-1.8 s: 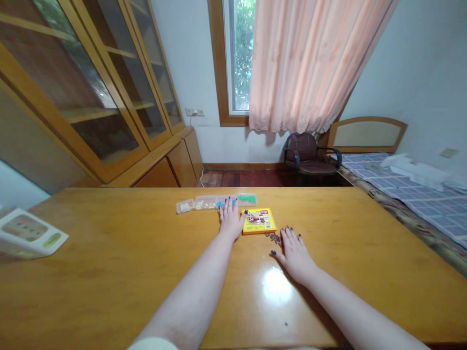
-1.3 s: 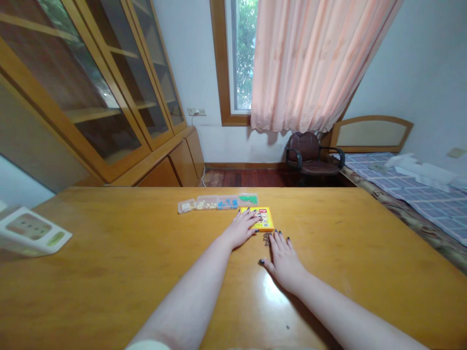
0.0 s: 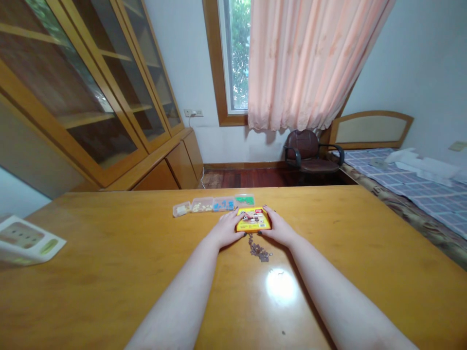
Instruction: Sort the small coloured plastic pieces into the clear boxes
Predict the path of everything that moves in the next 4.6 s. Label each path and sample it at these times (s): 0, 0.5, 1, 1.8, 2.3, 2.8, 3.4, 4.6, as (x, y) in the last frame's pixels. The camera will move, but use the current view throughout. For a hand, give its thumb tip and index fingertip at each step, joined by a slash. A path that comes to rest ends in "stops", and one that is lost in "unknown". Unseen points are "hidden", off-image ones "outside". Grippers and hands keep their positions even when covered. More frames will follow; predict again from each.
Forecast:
left hand: (243, 233)/(246, 214) (238, 217)/(237, 210) (235, 214)/(237, 209) (242, 225)/(239, 206) (245, 228)/(244, 210) (244, 221)/(247, 216) (249, 247)/(250, 245) (249, 247)/(252, 245)
right hand: (261, 231)/(262, 207) (262, 225)/(265, 206) (264, 224)/(263, 212) (264, 224)/(263, 207) (263, 223)/(262, 209) (270, 216)/(268, 214) (280, 252)/(276, 246) (273, 244)/(273, 249)

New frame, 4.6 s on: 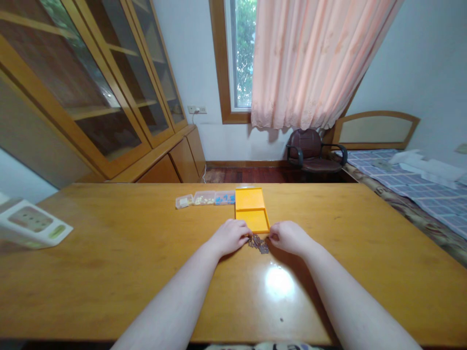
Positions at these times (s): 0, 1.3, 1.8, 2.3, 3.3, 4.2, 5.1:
small brown plastic piece: (269, 234) (262, 219) stops
small brown plastic piece: hidden (234, 237) (236, 237) (240, 224) (243, 222) (243, 222) hidden
small brown plastic piece: hidden (262, 239) (266, 220) (261, 222) stops
left hand: (249, 239)/(252, 237) (231, 237)/(231, 235) (233, 237)/(231, 238) (237, 228)/(238, 225) (238, 242)/(238, 244) (238, 238)/(238, 239) (247, 241)/(249, 241)
right hand: (273, 237)/(273, 241) (266, 240)/(266, 245) (269, 223)/(265, 221) (266, 228)/(261, 227) (264, 239)/(259, 239) (265, 237)/(265, 240) (268, 237)/(265, 240)

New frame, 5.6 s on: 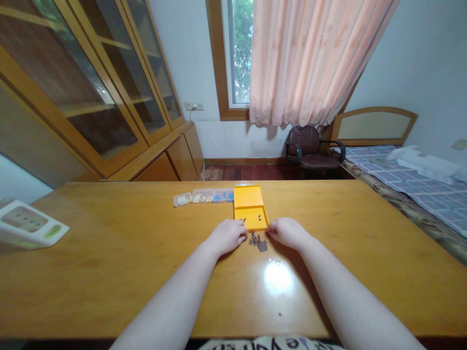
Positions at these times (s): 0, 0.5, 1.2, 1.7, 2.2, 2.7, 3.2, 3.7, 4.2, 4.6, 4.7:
left hand: (245, 236)/(246, 237) (245, 235)/(245, 236) (248, 236)/(252, 234) (247, 237)/(250, 236) (247, 236)/(249, 235) (246, 229)/(248, 230) (248, 235)/(254, 234) (247, 236)/(248, 236) (247, 233)/(247, 234) (244, 227)/(248, 224) (248, 233)/(252, 231)
right hand: (270, 232)/(269, 235) (271, 232)/(271, 235) (268, 235)/(268, 238) (267, 234)/(267, 235) (260, 236)/(255, 235) (263, 234)/(260, 236) (262, 236)/(258, 237) (265, 234)/(265, 237) (264, 233)/(266, 238) (264, 226)/(264, 230) (265, 223)/(263, 224)

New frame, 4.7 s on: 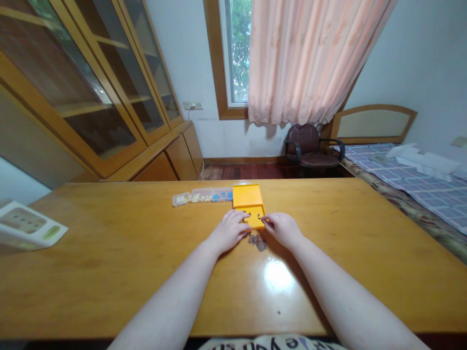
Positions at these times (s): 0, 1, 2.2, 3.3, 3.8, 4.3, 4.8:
right hand: (264, 222)/(262, 223) (262, 236)/(258, 237) (262, 236)/(260, 237) (261, 237)/(261, 238) (261, 236)/(261, 237) (261, 234)/(261, 237) (261, 229)/(259, 229)

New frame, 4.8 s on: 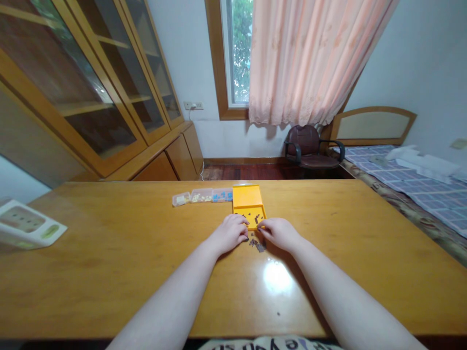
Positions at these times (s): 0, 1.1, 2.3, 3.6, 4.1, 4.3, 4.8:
right hand: (261, 229)/(258, 230) (263, 225)/(263, 226) (267, 238)/(263, 241) (264, 238)/(262, 241) (263, 237)/(260, 238) (262, 236)/(262, 239) (261, 231)/(263, 233)

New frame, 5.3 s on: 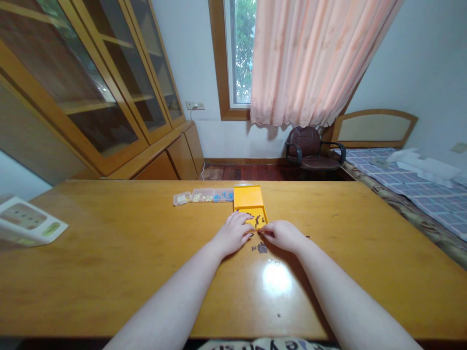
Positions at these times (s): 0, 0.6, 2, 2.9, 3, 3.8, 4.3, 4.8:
small brown plastic piece: (308, 236) (308, 236) (308, 236) (260, 225) hidden hidden hidden hidden
left hand: (251, 234)/(254, 232) (254, 249)/(253, 247) (251, 240)/(248, 240) (249, 241)/(247, 243) (249, 241)/(247, 242) (248, 232)/(251, 231) (254, 248)/(261, 247) (251, 245)/(253, 245)
right hand: (263, 234)/(260, 235) (264, 236)/(266, 240) (311, 236)/(307, 236) (263, 228)/(260, 228) (263, 232)/(261, 237) (258, 243)/(257, 247) (266, 228)/(263, 226) (266, 251)/(267, 245)

